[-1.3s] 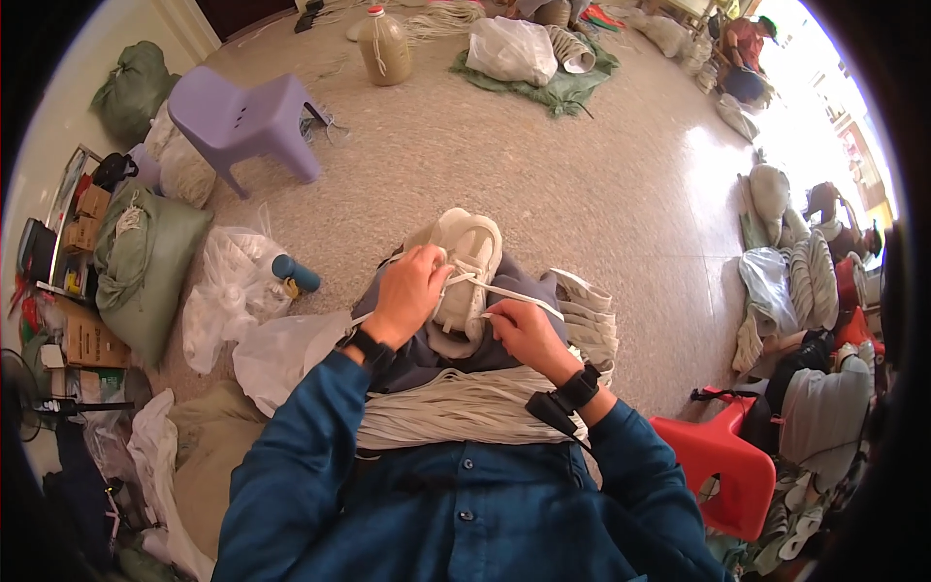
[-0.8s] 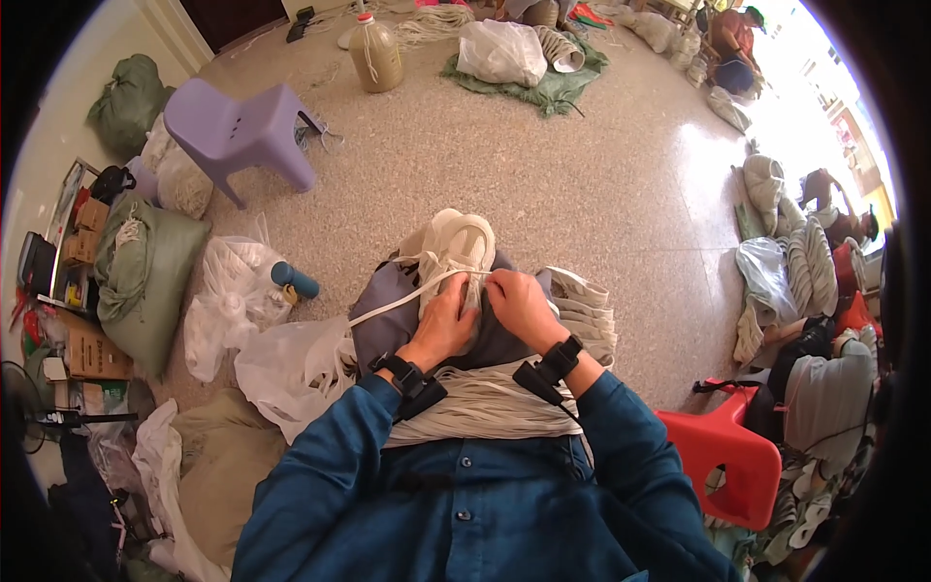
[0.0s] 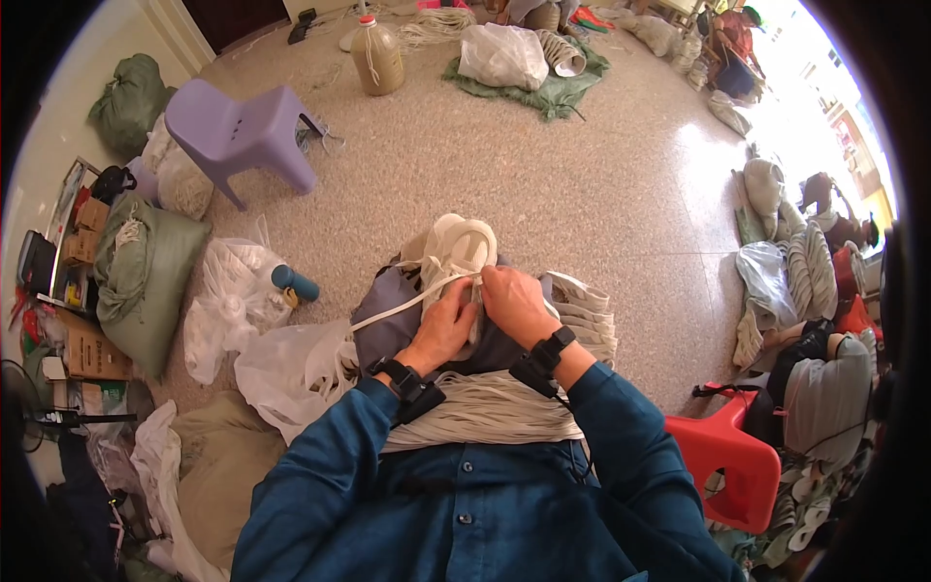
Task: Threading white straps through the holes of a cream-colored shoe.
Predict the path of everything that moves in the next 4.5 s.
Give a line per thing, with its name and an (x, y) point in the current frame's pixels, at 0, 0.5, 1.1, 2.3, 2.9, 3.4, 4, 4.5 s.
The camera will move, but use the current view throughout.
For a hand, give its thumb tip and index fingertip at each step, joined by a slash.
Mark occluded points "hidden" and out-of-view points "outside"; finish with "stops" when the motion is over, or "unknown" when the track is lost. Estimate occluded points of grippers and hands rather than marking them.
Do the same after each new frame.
left hand: (474, 309)/(472, 282) (471, 294)/(478, 279) (395, 303)/(398, 307) (449, 290)/(452, 279) (447, 286)/(450, 276) (450, 265)/(451, 263) (462, 285)/(464, 278) (451, 285)/(451, 284)
right hand: (488, 285)/(492, 284) (477, 306)/(489, 293) (481, 311)/(484, 284) (476, 282)/(479, 274) (476, 285)/(479, 276) (479, 287)/(479, 281) (476, 291)/(476, 285) (475, 302)/(485, 302)

